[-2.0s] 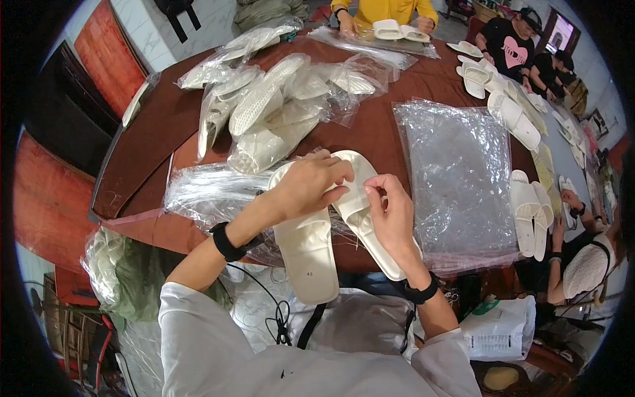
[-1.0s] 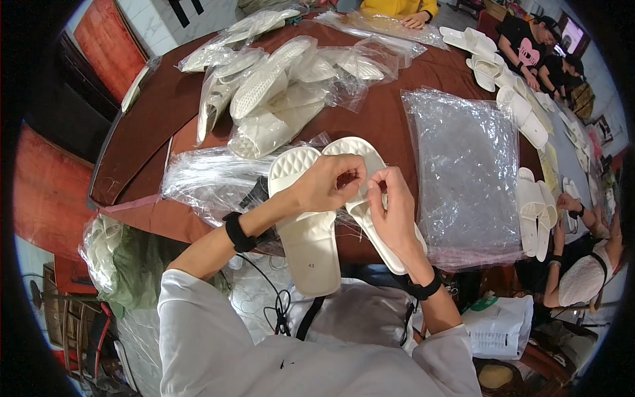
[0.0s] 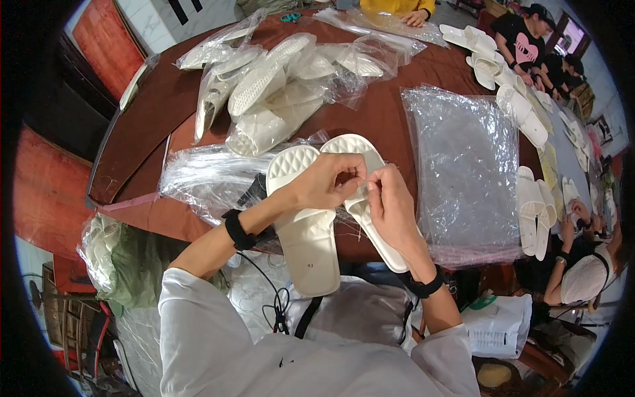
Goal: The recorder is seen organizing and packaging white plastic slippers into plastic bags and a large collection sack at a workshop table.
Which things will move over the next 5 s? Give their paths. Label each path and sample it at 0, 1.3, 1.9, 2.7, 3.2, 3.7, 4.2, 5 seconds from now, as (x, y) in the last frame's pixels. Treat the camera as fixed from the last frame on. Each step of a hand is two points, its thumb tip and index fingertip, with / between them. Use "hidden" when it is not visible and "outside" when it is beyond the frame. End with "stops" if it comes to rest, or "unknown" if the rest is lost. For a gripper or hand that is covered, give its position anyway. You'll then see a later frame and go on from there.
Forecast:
pair of white slippers: (335, 211) (346, 212) (350, 210) (347, 214) (350, 219) (501, 249) (548, 288) (541, 161)
left hand: (356, 185)/(357, 182) (362, 237)/(364, 229) (362, 237)/(367, 234) (361, 230)/(375, 218) (312, 213)/(301, 165) (404, 271)/(400, 175) (468, 232)/(475, 199) (430, 239)/(445, 208)
right hand: (372, 184)/(376, 180) (376, 244)/(380, 240) (381, 239)/(387, 237) (385, 235)/(392, 230) (332, 219)/(350, 202) (428, 228)/(439, 215) (541, 266)/(540, 253) (549, 148)/(548, 154)

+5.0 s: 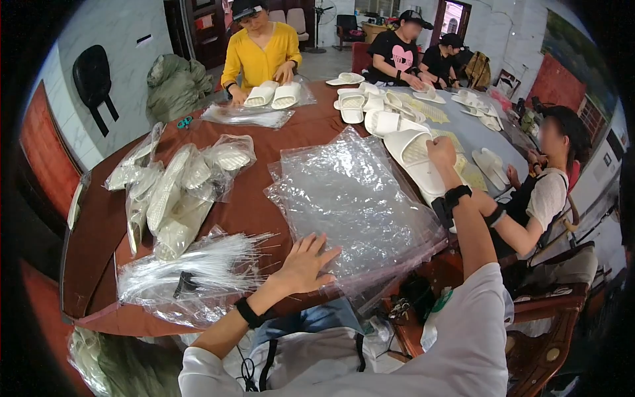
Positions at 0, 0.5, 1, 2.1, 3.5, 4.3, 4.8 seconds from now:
pair of white slippers: (421, 159) (427, 175) (421, 177) stops
pair of white slippers: (174, 185) (174, 185) (174, 185) (152, 190) (167, 210) (218, 221) (218, 221)
clear plastic bag: (181, 181) (181, 181) (181, 181) (153, 165) (155, 183) (92, 154) (254, 220)
left hand: (333, 278)/(336, 247) (327, 265)/(340, 243) (273, 284)/(274, 254) (108, 150)/(103, 151) (116, 127)/(119, 122) unknown
right hand: (429, 142)/(433, 147) (432, 167)/(435, 163) (336, 267)/(335, 257) (330, 270)/(328, 263) (320, 276)/(316, 267) (337, 268)/(335, 256) (379, 249)/(380, 225)

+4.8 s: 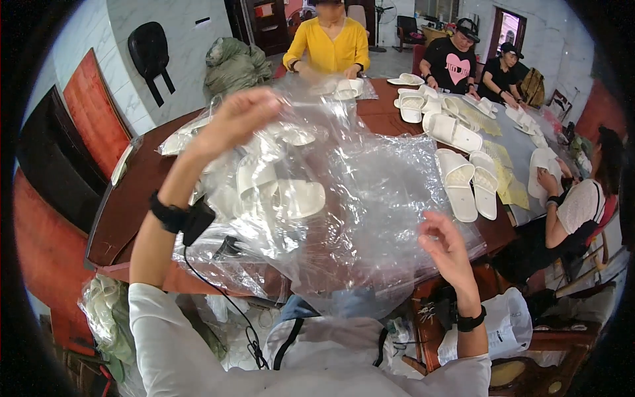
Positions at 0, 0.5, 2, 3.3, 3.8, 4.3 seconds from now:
clear plastic bag: (313, 194) (373, 217) (393, 198) (389, 191) (390, 195) hidden
left hand: (278, 104)/(286, 112) (353, 149)/(351, 131) (343, 161)/(331, 167) (345, 175)/(334, 174) (373, 224)/(370, 190) (350, 235)/(324, 223)
right hand: (424, 239)/(428, 218) (430, 253)/(430, 247) (377, 281)/(388, 267) (390, 244)/(404, 222) (397, 211)/(403, 185) (456, 242)/(477, 235)

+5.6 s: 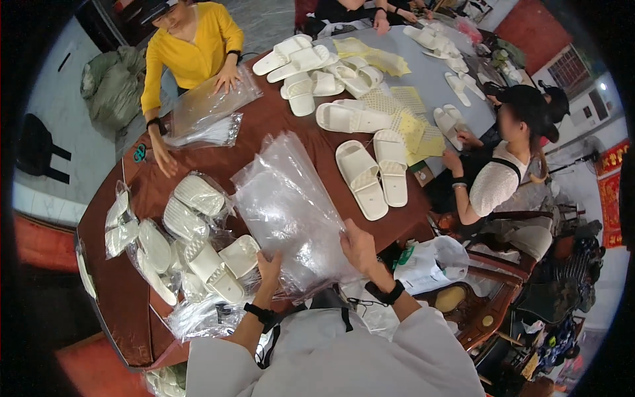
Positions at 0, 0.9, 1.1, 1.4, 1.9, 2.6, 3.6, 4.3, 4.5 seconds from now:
pair of white slippers: (222, 265) (222, 265) (222, 265) (221, 263) (223, 260) (241, 221) (262, 207) (271, 205) (271, 205)
stack of clear plastic bags: (293, 218) (398, 138) (411, 137) (415, 142) (414, 154) (419, 117) (419, 117) hidden hidden
left hand: (279, 252)/(268, 247) (253, 289)/(245, 281) (242, 286)/(233, 280) (237, 269)/(226, 268) (238, 258)/(228, 256) (258, 222)/(248, 208) (184, 336)/(176, 332) (196, 341)/(192, 337) (195, 338)/(191, 333)
right hand: (345, 237)/(347, 227) (429, 164)/(425, 158) (433, 162)/(429, 157) (434, 167)/(431, 164) (438, 176)/(443, 164) (373, 210)/(376, 203) (265, 219)/(255, 205) (362, 222)/(362, 212) (376, 261)/(375, 254)

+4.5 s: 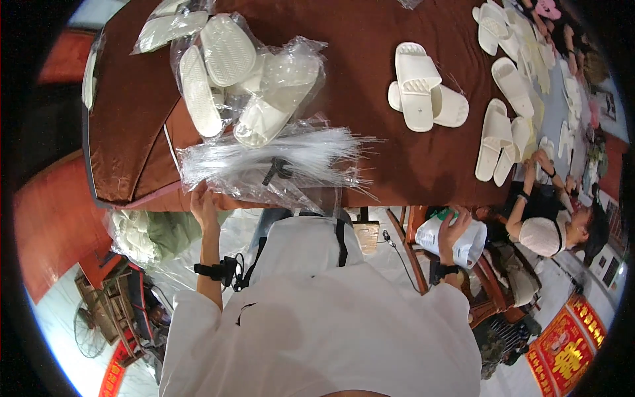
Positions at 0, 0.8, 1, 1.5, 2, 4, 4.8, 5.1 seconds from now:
green woven sack: (159, 233) (159, 233) (159, 233) (159, 233) (159, 233) (156, 224) (138, 240) (138, 245)
bundle of bagged white slippers: (135, 234) (135, 234) (135, 234) (135, 234) (135, 234) (157, 217) (152, 228) (158, 234)
left hand: (208, 190)/(204, 181) (218, 180)/(216, 169) (213, 181)/(212, 169) (218, 187)/(217, 178) (176, 227)/(174, 219) (184, 265)/(182, 262) (188, 268)/(186, 261) (196, 277)/(196, 274)
right hand: (454, 212)/(459, 206) (367, 288)/(370, 286) (373, 281)/(380, 280) (357, 264)/(362, 261) (301, 237)/(304, 231) (182, 212)/(184, 210) (177, 209)/(182, 199) (179, 204)/(185, 195)

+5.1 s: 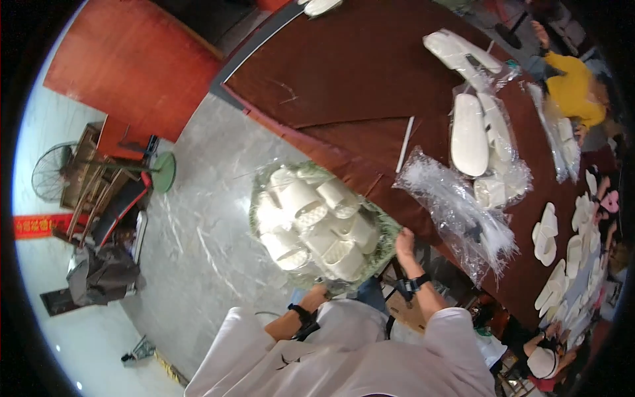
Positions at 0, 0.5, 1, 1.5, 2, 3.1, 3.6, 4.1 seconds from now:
bundle of bagged white slippers: (313, 221) (313, 224) (311, 219) (310, 223) (308, 225) (569, 261) (545, 231) (545, 231)
left hand: (333, 297)/(331, 293) (313, 284)/(312, 288) (285, 228)/(269, 228) (279, 239)/(280, 238) (265, 265)/(268, 256) (550, 207)/(549, 206) (384, 267)/(386, 260) (304, 242)/(297, 253)
right hand: (400, 230)/(401, 223) (405, 239)/(409, 231) (343, 206)/(365, 204) (334, 231)/(352, 224) (345, 251)/(350, 242) (547, 247)/(549, 243) (487, 263)/(488, 260) (362, 225)/(384, 216)

